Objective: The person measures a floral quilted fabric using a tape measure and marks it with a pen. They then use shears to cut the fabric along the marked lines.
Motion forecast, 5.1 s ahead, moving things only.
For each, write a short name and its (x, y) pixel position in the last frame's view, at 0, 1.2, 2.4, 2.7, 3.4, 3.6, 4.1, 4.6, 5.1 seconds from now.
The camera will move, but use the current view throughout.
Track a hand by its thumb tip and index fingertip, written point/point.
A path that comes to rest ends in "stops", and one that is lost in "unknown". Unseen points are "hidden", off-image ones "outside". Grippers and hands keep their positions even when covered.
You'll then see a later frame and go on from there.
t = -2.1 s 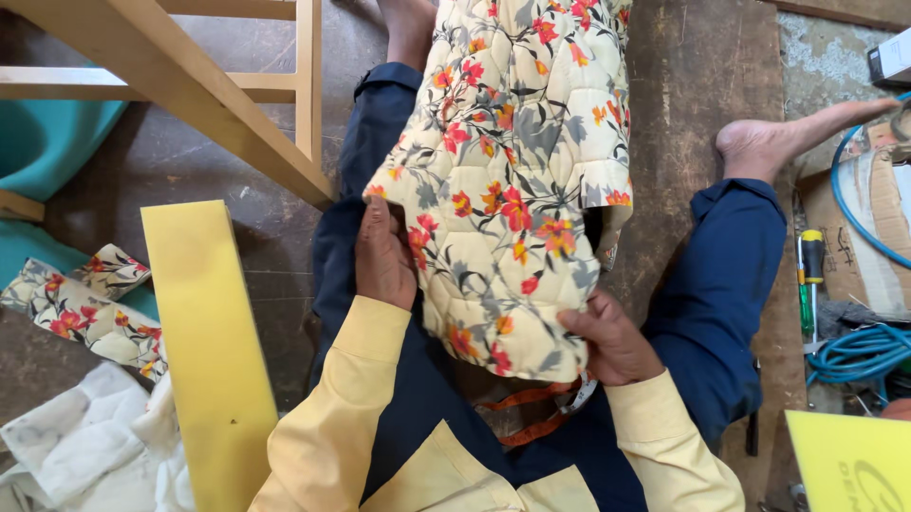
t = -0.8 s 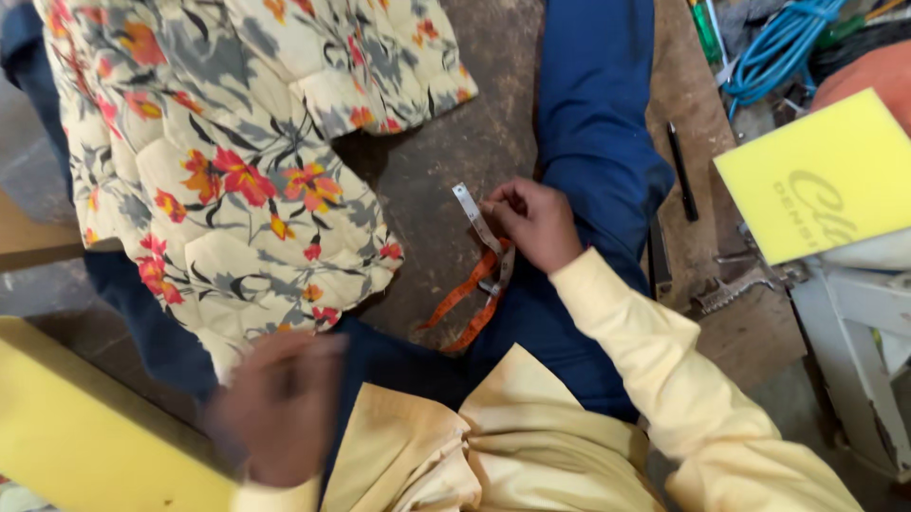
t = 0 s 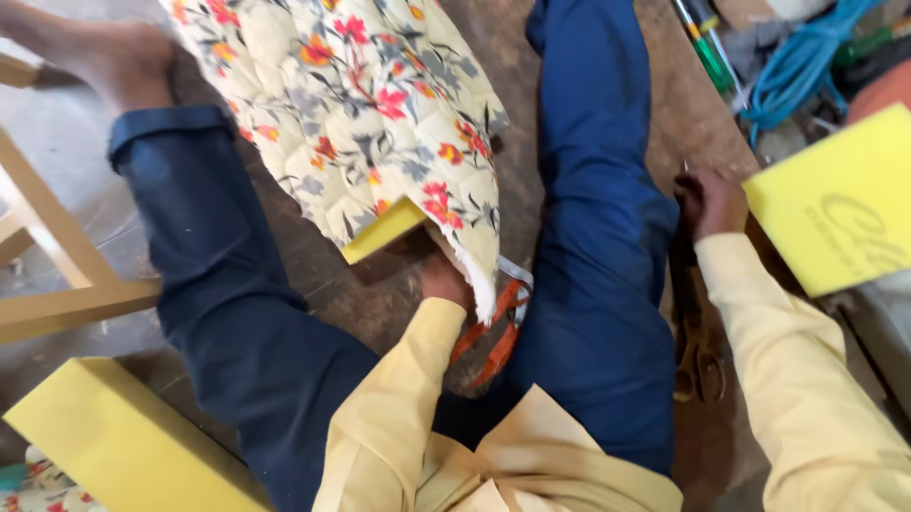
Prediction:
floral quilted fabric: (363, 92) (349, 109) (319, 174) (309, 167) (328, 179) (310, 168) (294, 159) (293, 122) (293, 122)
orange and white tape measure: (498, 320) (522, 325) (510, 314) (506, 314) (511, 381) (515, 335) (517, 291) (501, 323) (469, 277)
black pen: (689, 185) (659, 322) (497, 113) (486, 117) (472, 104) (466, 123) (550, 307) (524, 373) (544, 373)
left hand: (469, 265)/(459, 247) (396, 213)/(431, 215) (274, 252)/(271, 242) (273, 250)/(270, 242) (264, 234)/(238, 218) (297, 250)/(269, 233) (377, 149)/(356, 119) (485, 342)/(487, 305) (422, 219)/(424, 213)
right hand: (682, 188)/(683, 172) (588, 255)/(561, 270) (455, 116)/(462, 127) (436, 105)/(447, 111) (436, 85)/(444, 85) (433, 80)/(442, 84) (490, 256)/(509, 236) (490, 330)/(501, 307) (489, 307)/(490, 289)

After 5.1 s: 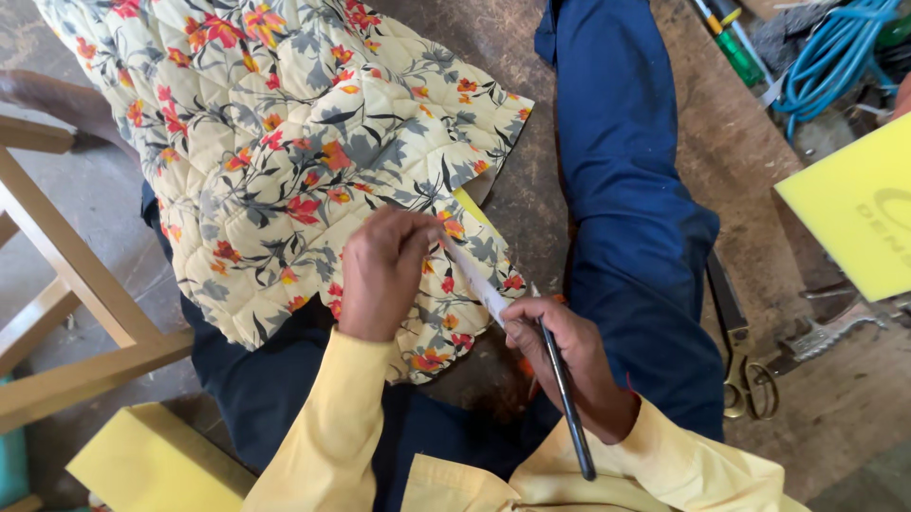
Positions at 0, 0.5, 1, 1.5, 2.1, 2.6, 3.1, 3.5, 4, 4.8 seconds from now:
orange and white tape measure: (487, 292) (489, 271) (479, 259) (481, 264) (486, 260) (491, 260) (487, 251) stops
black pen: (565, 395) (559, 376) (556, 372) (556, 366) (555, 362) (553, 327) (593, 322) (570, 318) (565, 313) (561, 313)
left hand: (433, 242)/(435, 235) (439, 207)/(432, 200) (437, 204)/(428, 191) (437, 207)/(428, 200) (478, 244)/(446, 198) (488, 262)/(449, 193) stops
right hand: (505, 329)/(505, 311) (511, 319)/(515, 304) (506, 313)/(511, 298) (508, 311)/(516, 296) (509, 308)/(518, 293) (519, 284)/(530, 263) (547, 285)/(533, 276) (529, 286)/(518, 276) stops

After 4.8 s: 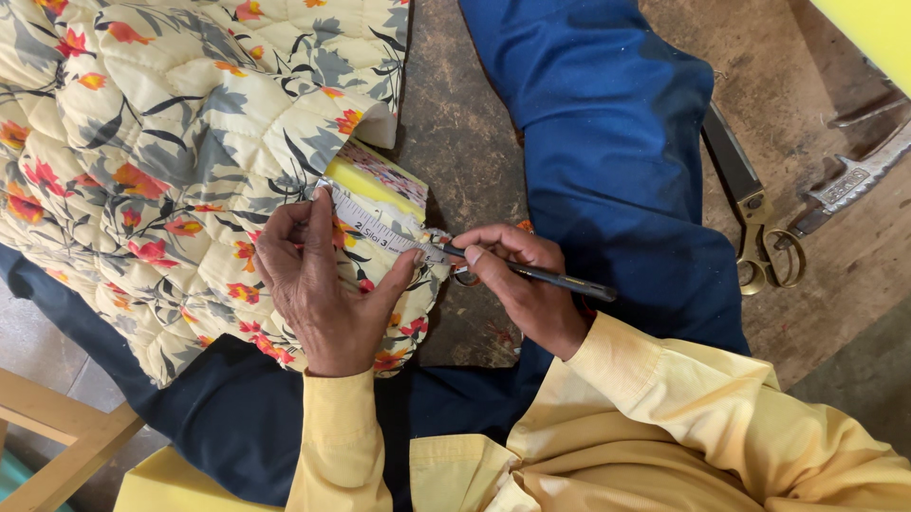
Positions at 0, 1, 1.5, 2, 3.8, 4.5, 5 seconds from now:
floral quilted fabric: (178, 159) (178, 159) (178, 159) (178, 159) (169, 273) (19, 264) (19, 264)
orange and white tape measure: (399, 239) (399, 242) (395, 248) (400, 250) (454, 253) (359, 369) (329, 320)
black pen: (530, 272) (495, 267) (487, 254) (491, 255) (553, 205) (442, 427) (432, 360)
left hand: (415, 257)/(323, 195) (414, 259)/(321, 197) (411, 263)/(318, 203) (391, 252)/(318, 203) (76, 260)/(111, 250) (319, 346)/(333, 322) (230, 282)/(235, 281)
right hand: (473, 251)/(458, 243) (447, 258)/(451, 236) (429, 264)/(435, 230) (435, 266)/(442, 239) (468, 158)/(464, 138) (383, 406)/(368, 386) (392, 345)/(377, 323)

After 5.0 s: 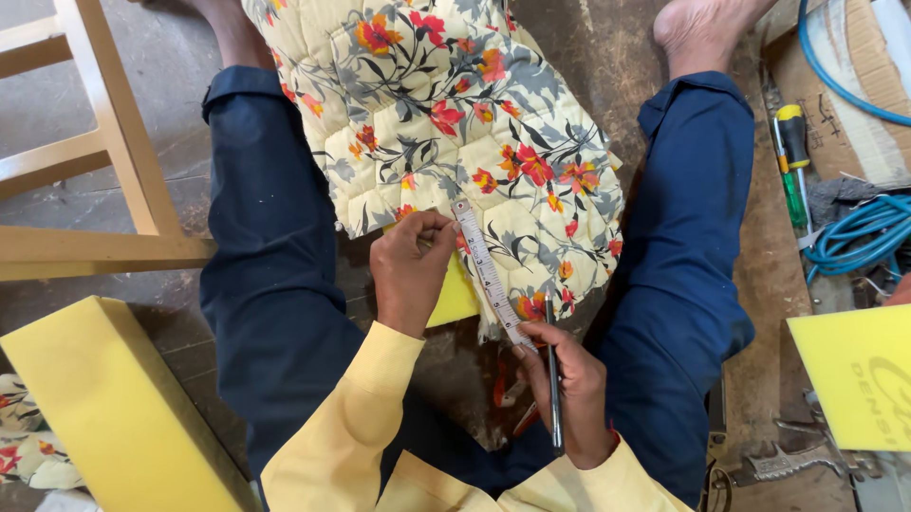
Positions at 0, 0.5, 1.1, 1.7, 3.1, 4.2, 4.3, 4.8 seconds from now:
black pen: (554, 377) (550, 372) (548, 377) (532, 392) (549, 389) (569, 363) (569, 364) (562, 359)
left hand: (454, 223)/(445, 223) (460, 215)/(439, 223) (450, 210)/(441, 220) (457, 206)/(438, 211) (459, 227)/(450, 195) (484, 269)/(452, 196) (485, 272)/(451, 195) (491, 298)/(452, 194)
right hand: (519, 348)/(526, 325) (518, 345)/(524, 326) (516, 349)/(521, 331) (506, 365)/(504, 354) (520, 354)/(518, 341) (545, 337)/(532, 318) (547, 335)/(527, 315) (533, 325)/(525, 306)

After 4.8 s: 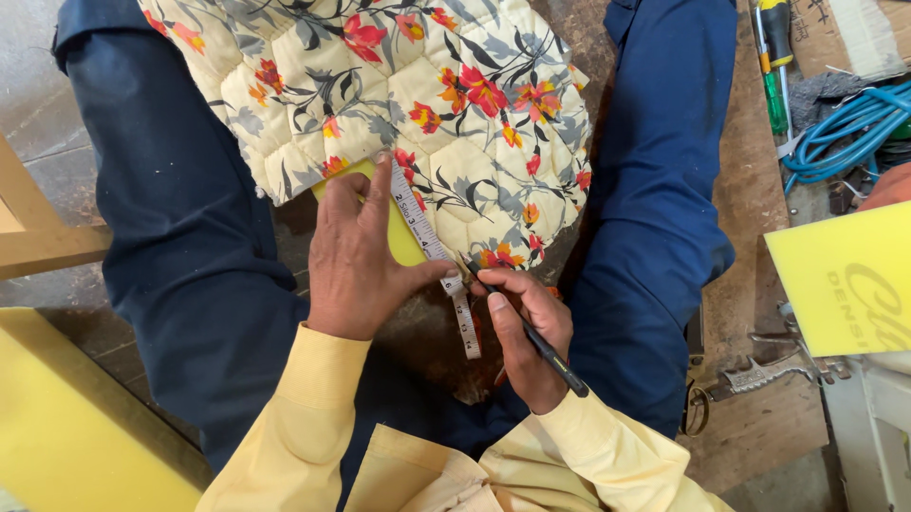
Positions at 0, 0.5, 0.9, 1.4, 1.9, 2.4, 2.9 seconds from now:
floral quilted fabric: (396, 88) (396, 88) (396, 88) (396, 88) (396, 88) (396, 88) (404, 53)
orange and white tape measure: (447, 282) (448, 282) (449, 284) (450, 284) (450, 283) (494, 343) (494, 343)
black pen: (531, 333) (526, 328) (520, 322) (521, 319) (530, 324) (741, 325) hidden
left hand: (446, 270)/(380, 152) (446, 276)/(382, 154) (445, 277)/(383, 154) (447, 275)/(384, 154) (446, 275)/(388, 157) (485, 362)/(448, 309) (470, 297)/(470, 278)
right hand: (496, 298)/(485, 276) (492, 294)/(480, 277) (487, 291)/(476, 273) (488, 287)/(476, 271) (498, 292)/(484, 274) (714, 333)/(726, 315) (691, 421)/(686, 403)

